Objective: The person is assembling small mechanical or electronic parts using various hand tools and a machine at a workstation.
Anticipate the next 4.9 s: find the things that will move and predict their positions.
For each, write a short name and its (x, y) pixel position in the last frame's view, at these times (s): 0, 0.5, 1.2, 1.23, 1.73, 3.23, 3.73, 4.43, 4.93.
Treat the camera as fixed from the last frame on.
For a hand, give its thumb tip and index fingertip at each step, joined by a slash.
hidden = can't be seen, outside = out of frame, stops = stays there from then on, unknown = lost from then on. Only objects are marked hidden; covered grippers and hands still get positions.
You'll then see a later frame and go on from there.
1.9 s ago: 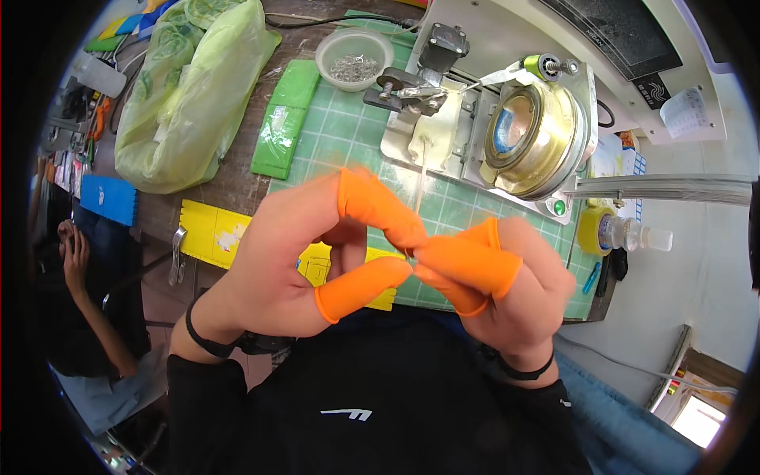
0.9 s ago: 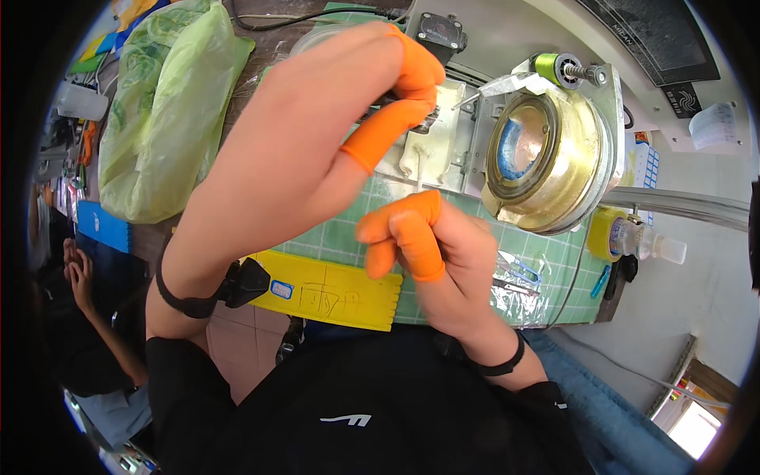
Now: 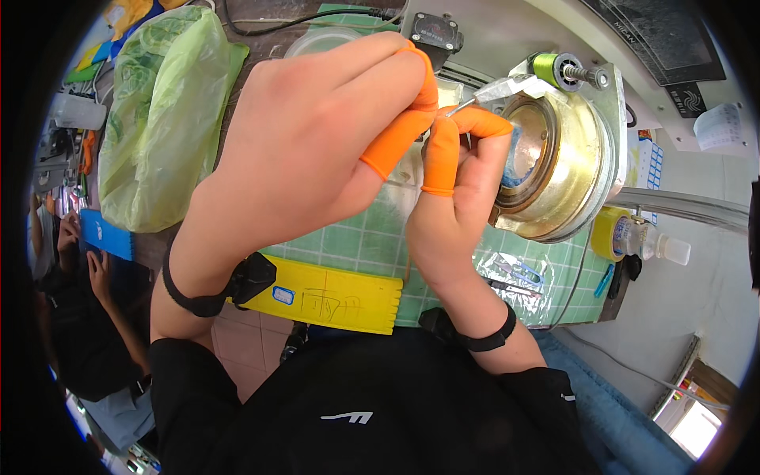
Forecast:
left hand: (385, 123)/(405, 96) (379, 141)/(394, 111) (376, 153)/(402, 128) (376, 152)/(402, 128) (369, 155)/(397, 132) (317, 266)/(351, 238) (358, 323)/(392, 308) (584, 402)/(628, 336) (604, 378)/(657, 296)
right hand: (428, 136)/(443, 119) (429, 128)/(445, 120) (437, 130)/(443, 120) (438, 130)/(444, 119) (466, 132)/(437, 109) (724, 268)/(740, 279) (739, 320)/(740, 307) (628, 319)/(637, 308) (645, 350)/(658, 320)

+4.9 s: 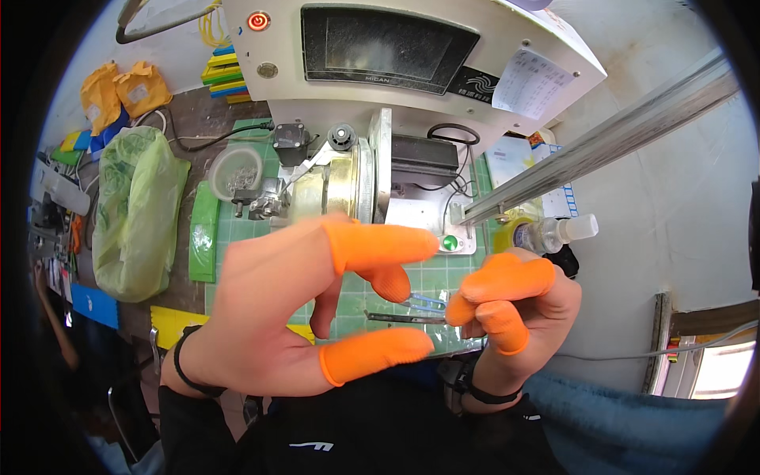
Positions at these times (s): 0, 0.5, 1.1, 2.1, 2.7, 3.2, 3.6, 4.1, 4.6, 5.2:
left hand: (409, 347)/(414, 259) (413, 338)/(424, 297) (418, 326)/(422, 279) (430, 349)/(437, 336) (378, 317)/(384, 302) (278, 345)/(279, 338) (209, 251)/(205, 221) (313, 198)/(321, 182) (239, 228)/(241, 207) (225, 225)/(234, 205)
right hand: (458, 316)/(463, 285) (470, 310)/(481, 278) (539, 295)/(534, 275) (520, 296)/(522, 269) (664, 299)/(672, 269) (427, 377)/(420, 340) (410, 213)/(409, 204) (384, 200)/(389, 188) (417, 225)/(418, 208) (445, 217)/(445, 204)

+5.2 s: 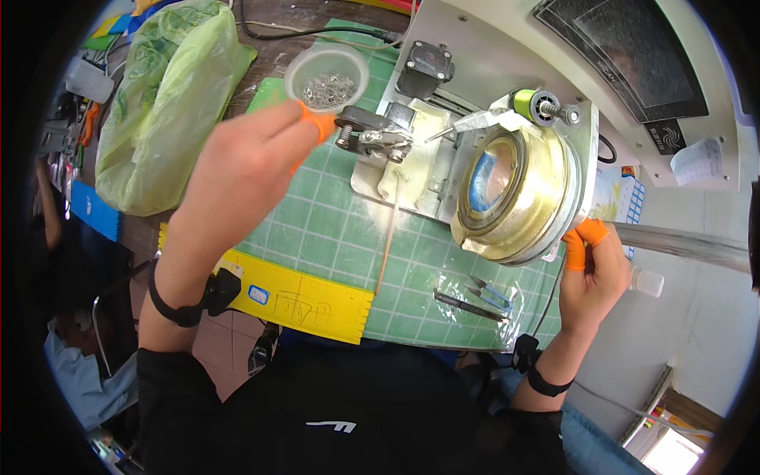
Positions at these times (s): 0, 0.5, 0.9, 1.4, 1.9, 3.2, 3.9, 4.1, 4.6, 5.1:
left hand: (301, 145)/(327, 123) (295, 130)/(311, 113) (280, 124)/(294, 104) (285, 124)/(302, 109) (274, 131)/(297, 98) (354, 175)/(389, 153) (349, 176)/(386, 152) (353, 173)/(378, 154) (349, 174)/(382, 155) (327, 174)/(341, 155)
right hand: (565, 229)/(573, 218) (593, 258)/(601, 247) (606, 258)/(614, 250) (583, 261)/(591, 251) (423, 355)/(438, 315) (412, 156)/(421, 148) (415, 159)/(424, 142) (414, 157)/(428, 134) (418, 158)/(422, 141) (420, 158)/(420, 143)

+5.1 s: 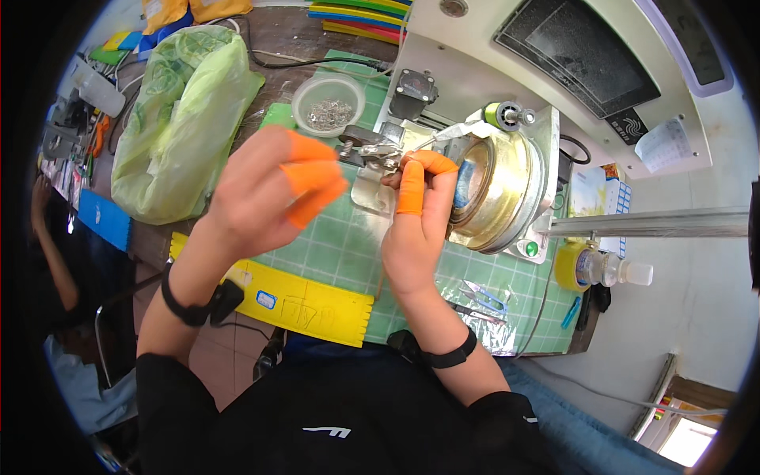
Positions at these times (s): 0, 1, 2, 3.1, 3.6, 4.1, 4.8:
left hand: (330, 182)/(343, 164) (485, 106)/(515, 96) (343, 325)/(339, 311) (344, 280)/(341, 275) (331, 291)/(333, 277) (353, 171)/(388, 118) (354, 179)/(377, 160)
right hand: (409, 168)/(409, 155) (422, 155)/(417, 144) (403, 189)/(408, 171) (414, 171)/(408, 160) (415, 154)/(411, 154) (410, 157)/(410, 150) (408, 162)/(408, 155)

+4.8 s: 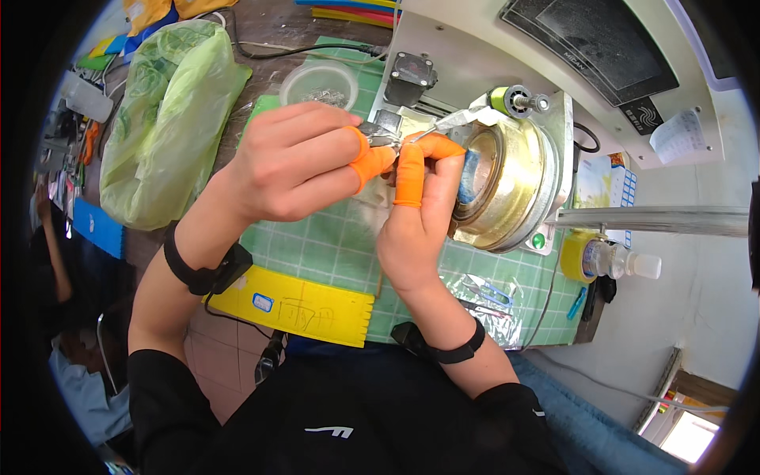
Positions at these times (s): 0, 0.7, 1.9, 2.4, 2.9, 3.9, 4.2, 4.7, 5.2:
thin wooden stick: (381, 271) (381, 271) (390, 219) (399, 244) (411, 199) (388, 247) (374, 244) stops
left hand: (347, 173)/(372, 152) (313, 187)/(331, 139) (384, 297)/(386, 280) (362, 273)/(361, 260) (358, 265)/(358, 255) (353, 261)/(363, 254) (352, 259)/(364, 253) (349, 247)/(361, 238) (323, 103)/(331, 98)
right hand: (406, 154)/(405, 146) (405, 154)/(409, 142) (389, 292)/(387, 277) (398, 273)/(393, 251) (407, 246)/(411, 190) (385, 300)/(403, 244) (451, 303)/(483, 253) (559, 280)/(565, 254) (542, 281)/(545, 268)

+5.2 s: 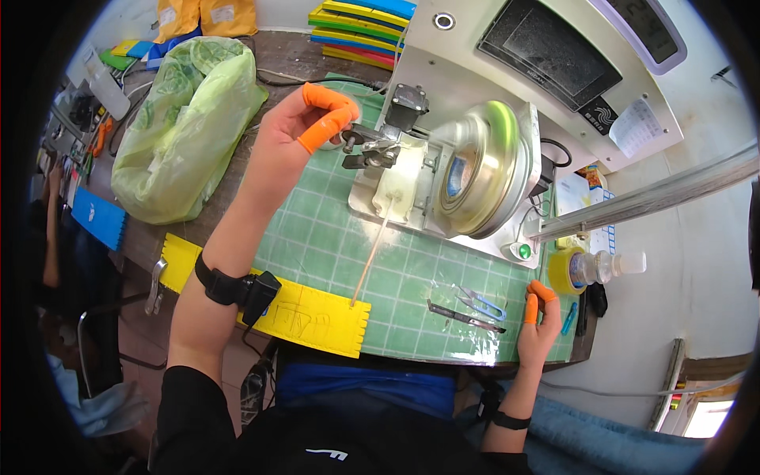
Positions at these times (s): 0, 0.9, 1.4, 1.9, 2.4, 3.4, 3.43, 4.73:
left hand: (339, 115)/(346, 113) (315, 119)/(323, 112) (317, 122)/(323, 116) (309, 118)/(317, 108) (328, 123)/(337, 116) (339, 117)/(351, 117) stops
right hand: (533, 297)/(535, 285) (529, 302)/(528, 293) (524, 306)/(519, 301) (524, 306)/(521, 300) (529, 303)/(521, 301) (544, 298)/(535, 293) stops

